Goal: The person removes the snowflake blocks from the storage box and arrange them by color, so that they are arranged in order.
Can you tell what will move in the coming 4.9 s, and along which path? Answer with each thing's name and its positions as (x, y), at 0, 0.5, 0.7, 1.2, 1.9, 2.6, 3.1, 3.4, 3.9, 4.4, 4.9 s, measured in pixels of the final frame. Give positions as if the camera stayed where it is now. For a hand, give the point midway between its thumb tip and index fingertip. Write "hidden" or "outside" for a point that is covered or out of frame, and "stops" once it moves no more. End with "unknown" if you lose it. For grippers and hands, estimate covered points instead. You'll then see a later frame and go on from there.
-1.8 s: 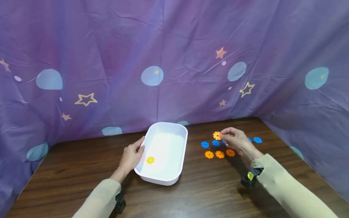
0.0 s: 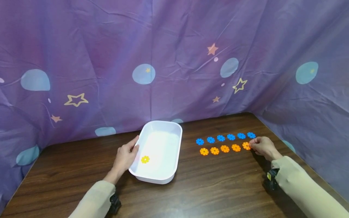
orange snowflake block: (145, 159) (145, 159) (145, 159) (145, 159) (145, 160) (144, 160) (144, 160) (144, 161) (149, 149) (200, 131) (243, 134)
right hand: (253, 145) (253, 145) (251, 142) (199, 135) (152, 154) (152, 157) (153, 158) (153, 158) (158, 146) (207, 131) (249, 133)

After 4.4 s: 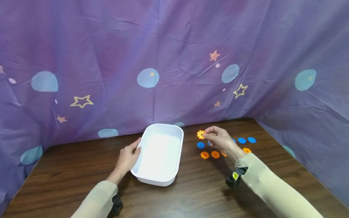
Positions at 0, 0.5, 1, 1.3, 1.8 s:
orange snowflake block: (201, 134) (244, 138) (257, 147) (257, 149) hidden
right hand: (208, 134) (249, 137) (262, 146) (262, 148) unknown

